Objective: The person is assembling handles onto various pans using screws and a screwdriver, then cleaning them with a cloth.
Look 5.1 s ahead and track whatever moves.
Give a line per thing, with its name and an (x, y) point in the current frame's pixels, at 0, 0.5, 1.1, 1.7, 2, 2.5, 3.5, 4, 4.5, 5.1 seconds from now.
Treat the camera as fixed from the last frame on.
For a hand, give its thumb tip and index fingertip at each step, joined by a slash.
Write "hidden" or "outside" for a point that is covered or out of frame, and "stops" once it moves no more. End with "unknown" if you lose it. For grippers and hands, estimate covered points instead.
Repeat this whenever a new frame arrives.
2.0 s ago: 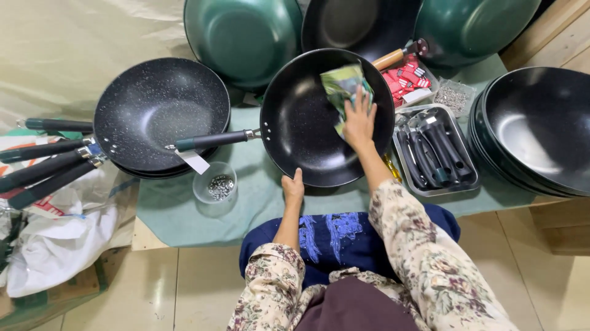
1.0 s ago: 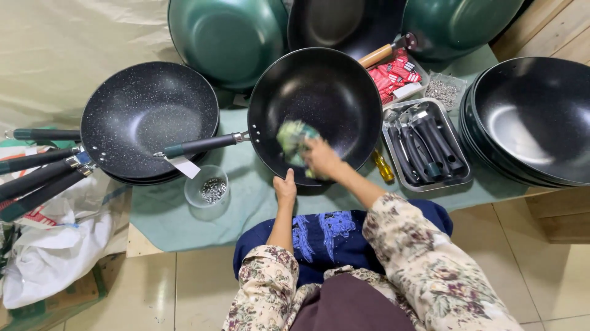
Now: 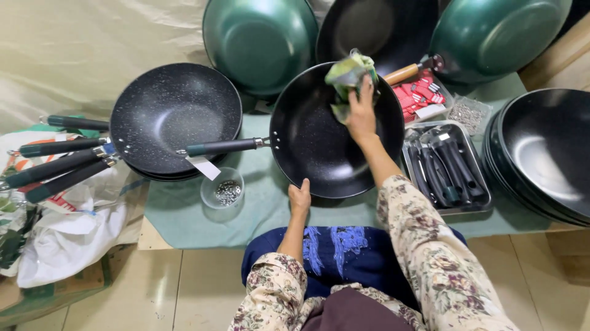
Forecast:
black wok with dark handle: (336, 130) (337, 129) (338, 130) (342, 130) (342, 129) (346, 135) (352, 132) (348, 125) stops
green patterned cloth: (350, 78) (302, 151) (298, 155) (344, 77) (262, 103) (379, 66) (317, 128) (390, 123) (330, 179) (300, 147)
left hand: (306, 182)/(302, 185) (306, 183)/(304, 184) (308, 182)/(306, 182) (310, 181)/(307, 183) (310, 181)/(307, 182) (311, 183)/(309, 186) (317, 183)/(314, 183) (314, 180)/(312, 179) (312, 181)/(312, 180) (314, 179)/(317, 183)
right hand: (339, 102)/(351, 87) (310, 170)/(308, 158) (306, 177)/(303, 169) (355, 90)/(347, 83) (280, 112)/(267, 111) (390, 92)/(381, 70) (315, 151)/(315, 136) (397, 137)/(393, 130) (340, 191)/(333, 182) (297, 155)/(295, 146)

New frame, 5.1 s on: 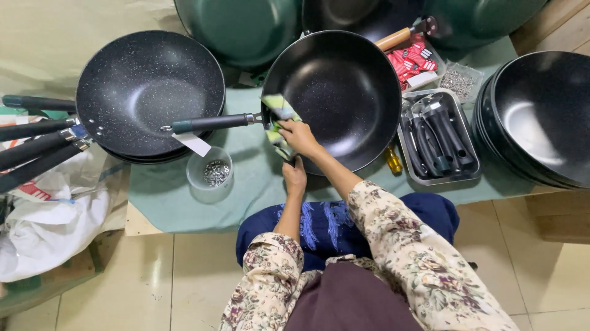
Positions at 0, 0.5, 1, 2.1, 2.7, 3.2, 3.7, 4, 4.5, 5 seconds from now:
black wok with dark handle: (332, 102) (331, 102) (328, 103) (331, 102) (329, 101) (328, 100) (328, 99) (332, 101) (336, 107) (342, 126)
green patterned cloth: (280, 124) (333, 123) (281, 110) (263, 68) (328, 83) (335, 119) (278, 113) (247, 117) (332, 49) (385, 90)
left hand: (296, 157)/(300, 161) (297, 159)/(296, 159) (295, 158)/(292, 156) (297, 156)/(293, 153) (299, 156)/(296, 156) (297, 156)/(297, 155) (296, 155)/(296, 154) (296, 155)/(299, 156) (299, 158)/(299, 159) (290, 157)/(288, 156)
right hand: (278, 132)/(276, 123) (344, 136)/(335, 135) (284, 134)/(279, 124) (282, 97)/(263, 74) (330, 109)/(328, 91) (349, 136)/(342, 124) (284, 140)/(278, 110) (262, 126)/(251, 116) (338, 41)/(337, 26) (393, 81)/(396, 69)

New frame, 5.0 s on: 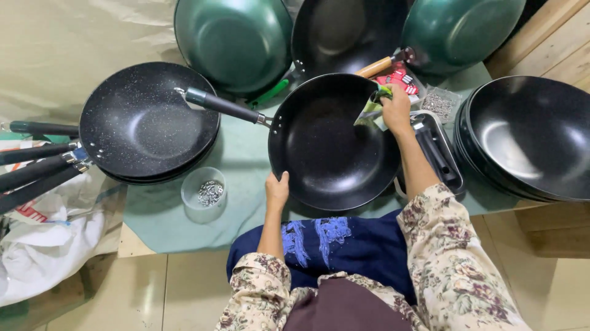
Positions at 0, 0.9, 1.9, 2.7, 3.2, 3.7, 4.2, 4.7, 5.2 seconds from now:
black wok with dark handle: (335, 142) (319, 159) (294, 171) (303, 180) (308, 162) (296, 131) (305, 139) (304, 119) (304, 127)
green patterned cloth: (374, 108) (373, 152) (354, 191) (359, 185) (365, 171) (336, 181) (358, 165) (332, 178) (346, 173)
left hand: (286, 172)/(284, 171) (263, 132)/(257, 126) (272, 115)/(269, 105) (251, 162)/(246, 158) (251, 157)/(247, 155) (247, 159)/(236, 157) (253, 164)/(250, 166) (263, 163)/(262, 165) (257, 162)/(250, 159)
right hand: (381, 99)/(383, 88) (375, 139)/(380, 129) (353, 180)/(354, 173) (364, 173)/(362, 161) (370, 160)/(374, 151) (343, 173)/(349, 162) (365, 153)/(368, 142) (342, 170)/(348, 158) (354, 163)/(358, 152)

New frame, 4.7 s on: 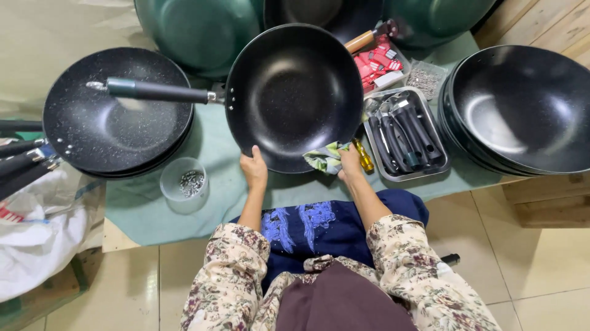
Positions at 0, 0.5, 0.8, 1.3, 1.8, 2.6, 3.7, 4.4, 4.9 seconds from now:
black wok with dark handle: (294, 98) (295, 107) (301, 111) (303, 109) (298, 105) (278, 96) (159, 99) (153, 103) (140, 101)
green patterned cloth: (326, 158) (340, 152) (374, 93) (262, 128) (293, 132) (353, 141) stops
left hand: (254, 147)/(254, 149) (248, 147)/(242, 144) (256, 147)/(249, 143) (255, 150)/(251, 149) (257, 152)/(251, 148) (243, 149)/(232, 144) (126, 145)/(123, 146) (104, 149)/(110, 153) (138, 150)/(111, 159)
right hand: (337, 149)/(343, 137) (348, 141)/(352, 130) (360, 116)/(369, 105) (259, 153)/(260, 151) (300, 151)/(303, 125) (355, 156)/(359, 146) (210, 123)/(207, 118) (219, 121)/(195, 115) (244, 138)/(221, 123)

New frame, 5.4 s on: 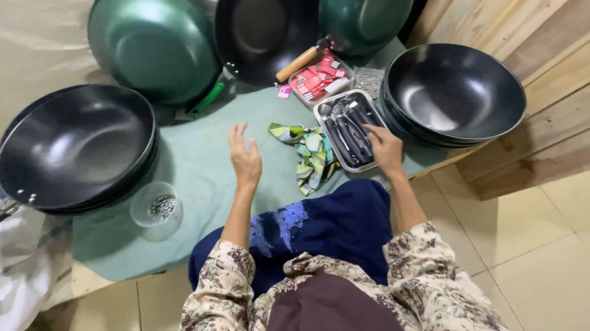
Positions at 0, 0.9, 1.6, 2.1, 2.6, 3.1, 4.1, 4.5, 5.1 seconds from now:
handleless green wok with black interior: (455, 91) (460, 93) (477, 85) (373, 97) (307, 136) (261, 126) (242, 139) (249, 130) (253, 120)
left hand: (251, 143)/(246, 123) (404, 141)/(414, 122) (413, 136)/(416, 116) (350, 164)/(341, 156) (301, 186)/(293, 194) (210, 150)/(227, 159) (185, 155)/(187, 158) (192, 151)/(193, 152) (252, 162)/(244, 164)
right hand: (369, 136)/(363, 128) (498, 135)/(505, 137) (525, 123)/(525, 118) (436, 112)/(432, 104) (345, 98)/(343, 88) (330, 110)/(330, 104) (300, 143)/(302, 151) (306, 139)/(302, 148) (301, 141)/(299, 143)

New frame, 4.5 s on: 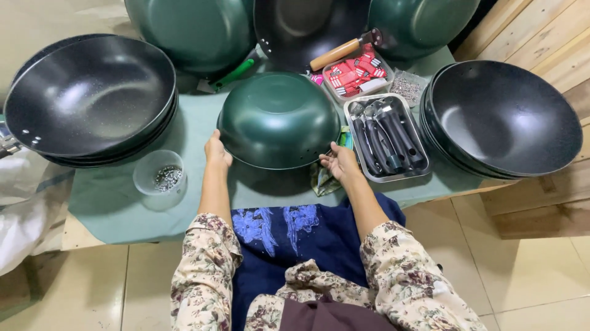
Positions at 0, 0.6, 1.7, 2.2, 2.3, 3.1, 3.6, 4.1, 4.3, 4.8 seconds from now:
green patterned cloth: (330, 170) (330, 170) (313, 167) (306, 165) (305, 165) (292, 180) (292, 180) (296, 175) stops
handleless green wok with black interior: (278, 120) (286, 111) (281, 108) (283, 109) (282, 107) (283, 118) stops
left hand: (215, 129)/(216, 130) (276, 155)/(267, 155) (261, 151)/(260, 151) (263, 153)/(263, 153) (264, 153)/(263, 153) (271, 161)/(268, 161) (274, 165)/(265, 165) (183, 169)/(182, 158) (168, 172)/(169, 163) (185, 175)/(185, 170)
right hand: (334, 141)/(328, 149) (330, 143)/(328, 144) (326, 161)/(326, 150) (309, 164)/(312, 162) (312, 173)/(312, 162) (301, 168)/(309, 167) (300, 166)/(303, 163) (251, 158)/(243, 157) (197, 165)/(189, 166) (188, 173)/(187, 170)

